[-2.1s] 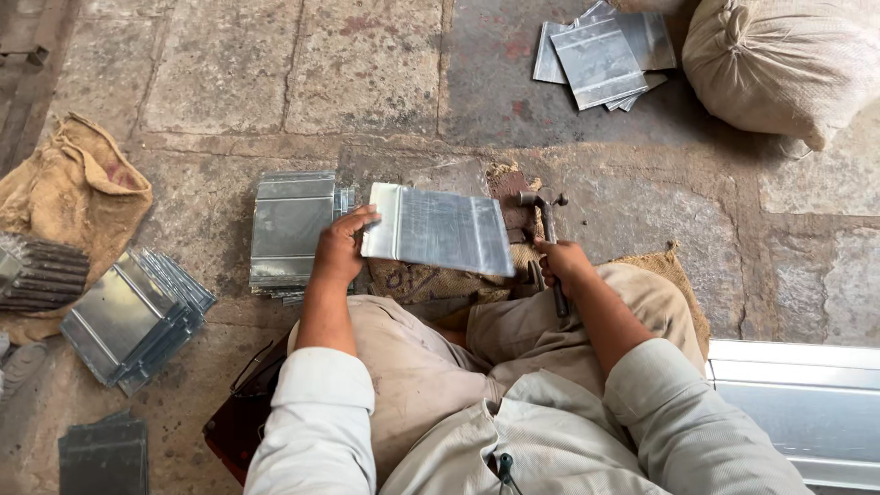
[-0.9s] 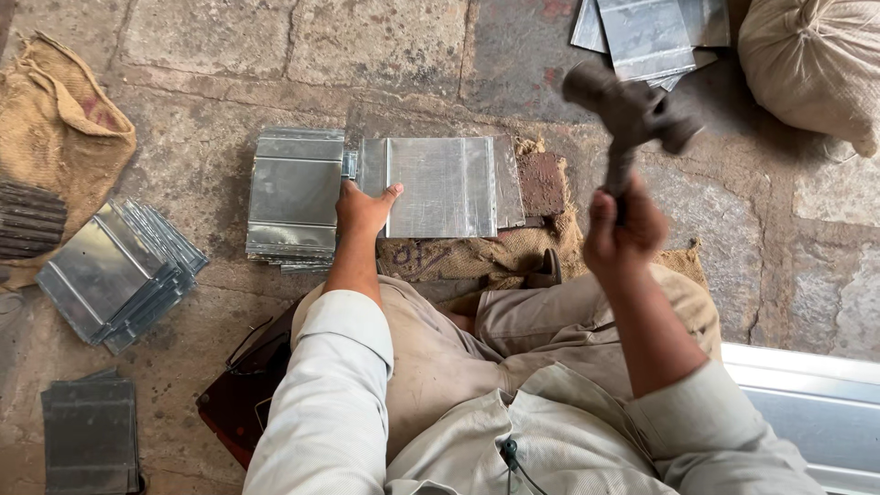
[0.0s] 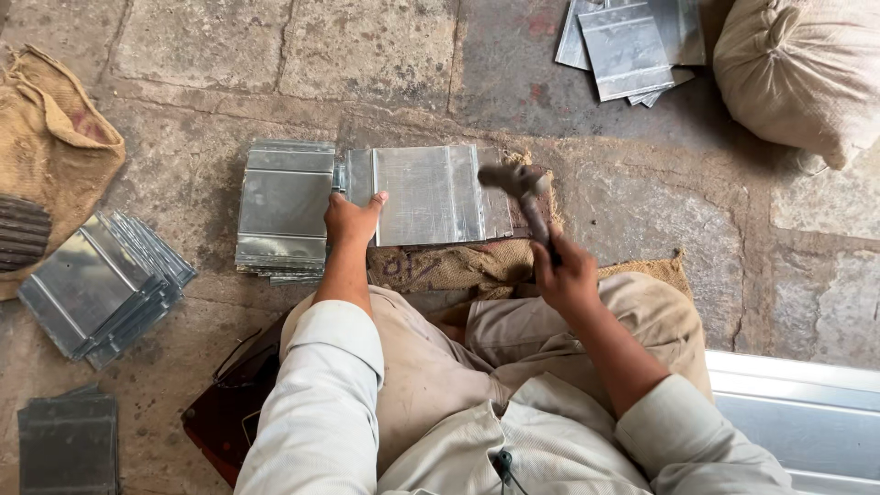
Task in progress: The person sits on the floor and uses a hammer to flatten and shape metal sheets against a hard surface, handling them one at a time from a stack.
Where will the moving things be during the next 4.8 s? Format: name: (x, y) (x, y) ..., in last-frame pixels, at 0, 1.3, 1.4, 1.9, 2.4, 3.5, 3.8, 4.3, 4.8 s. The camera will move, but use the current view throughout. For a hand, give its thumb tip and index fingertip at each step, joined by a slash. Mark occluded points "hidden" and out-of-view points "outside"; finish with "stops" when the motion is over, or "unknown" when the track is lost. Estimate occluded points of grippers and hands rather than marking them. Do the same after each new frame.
ridged galvanized metal sheet: (417, 195) (432, 160) (474, 149) (377, 103) (428, 202) (435, 210) (441, 233) (412, 197) (430, 188)
dark iron hammer: (532, 213) (537, 227) (536, 229) (537, 228) (539, 233) (543, 233) (545, 234) (552, 235) (790, 238)
left hand: (386, 194)/(341, 200) (446, 159)/(436, 145) (483, 174)/(474, 157) (355, 137)/(343, 148) (459, 253)/(471, 265) (397, 199)/(348, 155) (399, 225)/(370, 214) (367, 207)/(353, 200) (401, 188)/(362, 197)
right hand: (533, 241)/(541, 222) (532, 248)/(539, 262) (532, 249)/(539, 261) (529, 250)/(533, 262) (531, 244)/(534, 260) (532, 246)/(535, 257) (535, 246)/(538, 254) (550, 243)/(542, 250) (672, 250)/(672, 220)

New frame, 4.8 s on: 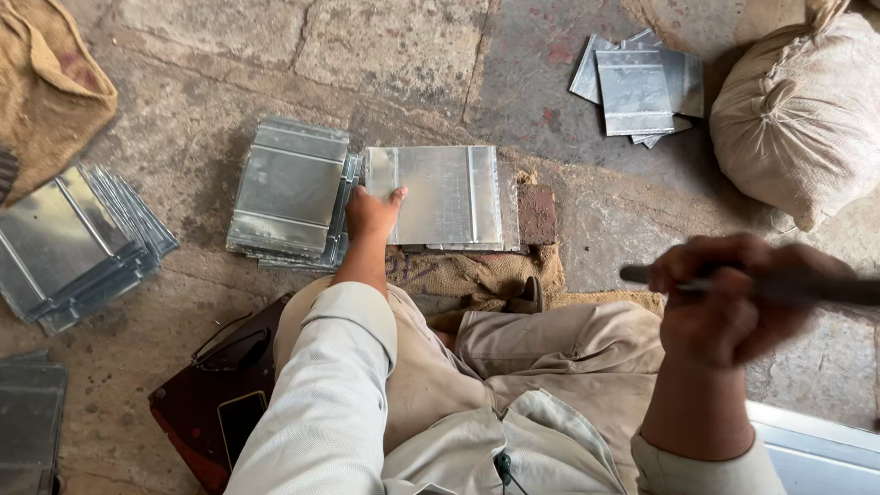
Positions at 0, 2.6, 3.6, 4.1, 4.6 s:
dark iron hammer: (804, 287) (710, 188) (515, 248) (784, 342) (729, 141)
right hand: (698, 285)/(699, 258) (662, 235)/(654, 235) (541, 260)/(525, 269) (681, 290)/(639, 269) (696, 207)/(665, 213)

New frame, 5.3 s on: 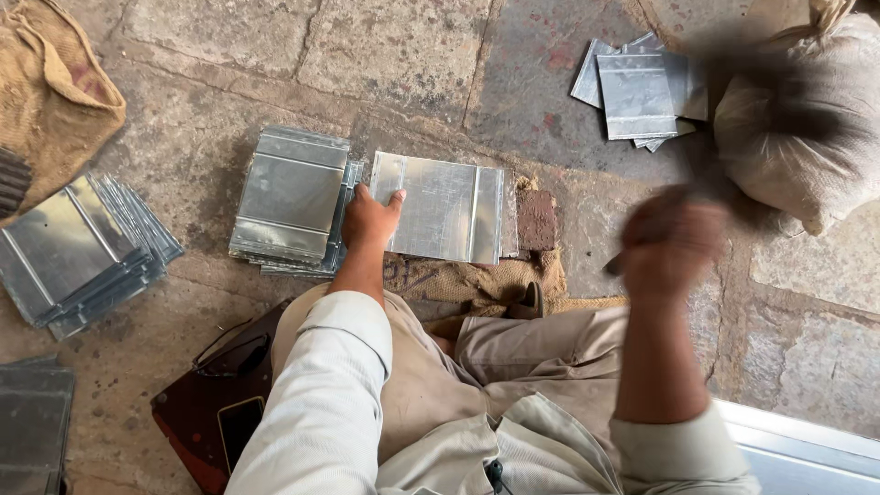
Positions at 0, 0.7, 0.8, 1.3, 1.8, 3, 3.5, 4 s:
ridged galvanized metal sheet: (436, 208) (433, 214) (433, 219) (430, 223) (426, 223) stops
dark iron hammer: (722, 158) (743, 164) (805, 273) (576, 184) (502, 243) (745, 308) (738, 155) (529, 206)
left hand: (404, 196)/(366, 196) (401, 200)/(362, 198) (401, 201)/(362, 199) (399, 204)/(358, 201) (396, 205)/(353, 200) stops
right hand: (685, 212)/(656, 228) (701, 230)/(664, 239) (777, 303)/(723, 255) (589, 227)/(570, 249) (517, 254)/(514, 258) (666, 282)/(641, 254) (681, 228)/(647, 223) (531, 229)/(528, 251)

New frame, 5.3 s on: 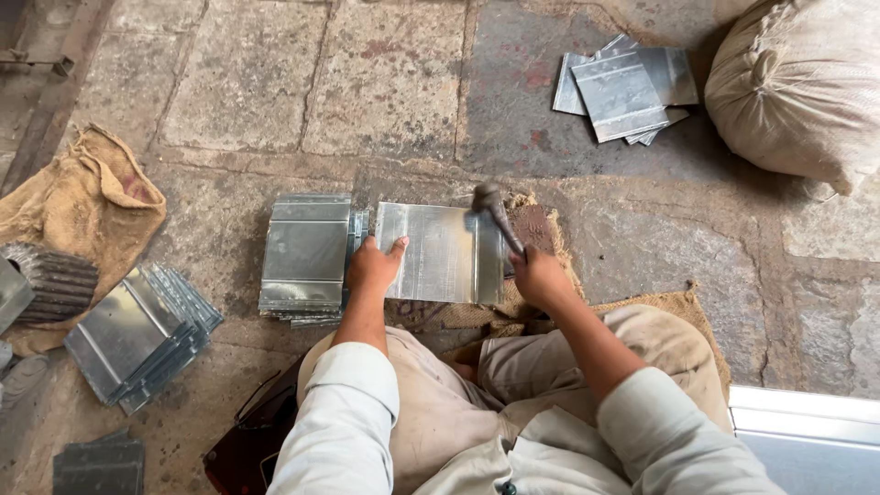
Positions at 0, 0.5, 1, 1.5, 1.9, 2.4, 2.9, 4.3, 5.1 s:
ridged galvanized metal sheet: (439, 253) (438, 252) (423, 225) (418, 219) (430, 227) (433, 222) (432, 218) (436, 225) (436, 238)
dark iron hammer: (507, 231) (513, 218) (714, 221) (518, 257) (617, 204) (543, 248) (547, 237) (537, 221) (519, 221)
left hand: (407, 239)/(374, 245) (407, 240)/(376, 248) (379, 223)/(366, 235) (381, 218)/(366, 228) (388, 218)/(372, 225) (387, 213)/(376, 224) (385, 211)/(376, 223) (388, 214)/(379, 230) (386, 224)/(376, 237)
right hand: (516, 236)/(522, 253) (521, 242)/(527, 245) (616, 259)/(597, 253) (533, 293)/(545, 303) (600, 252)/(585, 246) (538, 267)/(547, 275) (544, 261)/(550, 272) (541, 235)/(543, 249) (531, 225)/(536, 243)

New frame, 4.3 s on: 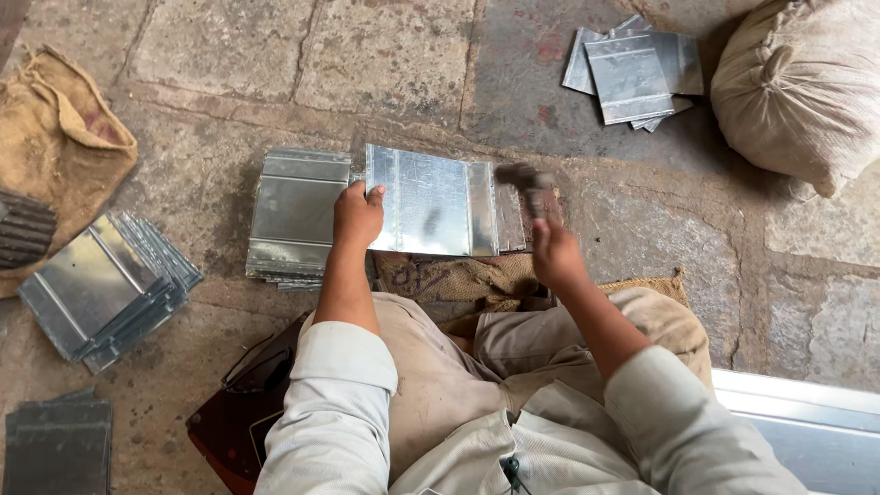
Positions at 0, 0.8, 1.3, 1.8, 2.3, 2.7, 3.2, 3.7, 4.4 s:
ridged galvanized metal sheet: (430, 202) (430, 215) (425, 210) (453, 206) (442, 214) stops
dark iron hammer: (536, 205) (516, 204) (539, 203) (563, 244) (562, 242) (836, 253) (559, 235) (542, 265) (517, 268)
left hand: (381, 187)/(370, 203) (378, 197)/(366, 210) (373, 197)/(365, 207) (384, 215)/(387, 189) (407, 209)/(363, 208) (410, 204)/(372, 213) (409, 197)/(363, 208) stops
right hand: (540, 220)/(539, 233) (529, 208)/(530, 227) (543, 210)/(542, 229) (572, 235)/(556, 258) (562, 241)/(557, 266) (813, 236)/(788, 214) (564, 246)/(560, 258) (534, 280)/(533, 277) (529, 276)/(532, 291)

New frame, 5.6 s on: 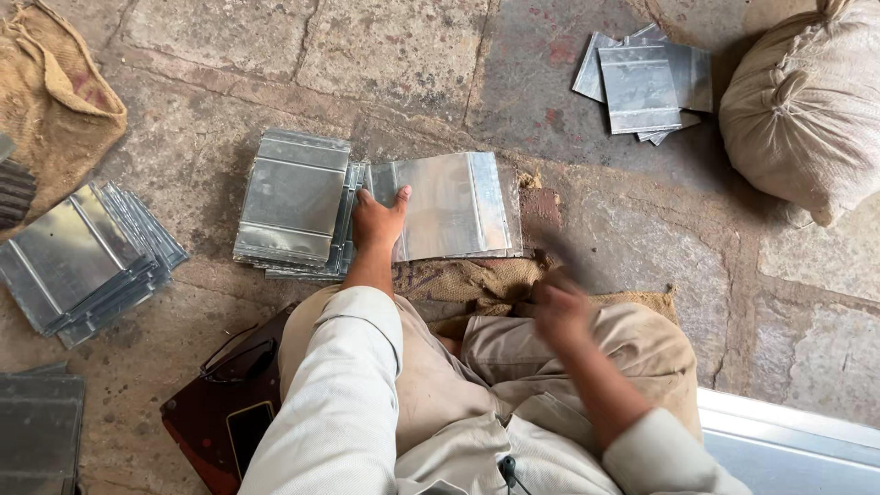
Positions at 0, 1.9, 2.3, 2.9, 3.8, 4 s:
ridged galvanized metal sheet: (439, 208) (443, 222) stops
dark iron hammer: (564, 275) (754, 366) (710, 190) (610, 185) (821, 306) (579, 260)
left hand: (409, 192)/(367, 200) (414, 199)/(371, 195) (415, 201)/(368, 197) (416, 206)/(366, 197) stops
right hand: (566, 264)/(545, 277) (666, 335)/(619, 302) (643, 251)/(636, 238) (606, 225)/(590, 236) (829, 331)/(773, 288) (572, 278)/(551, 268)

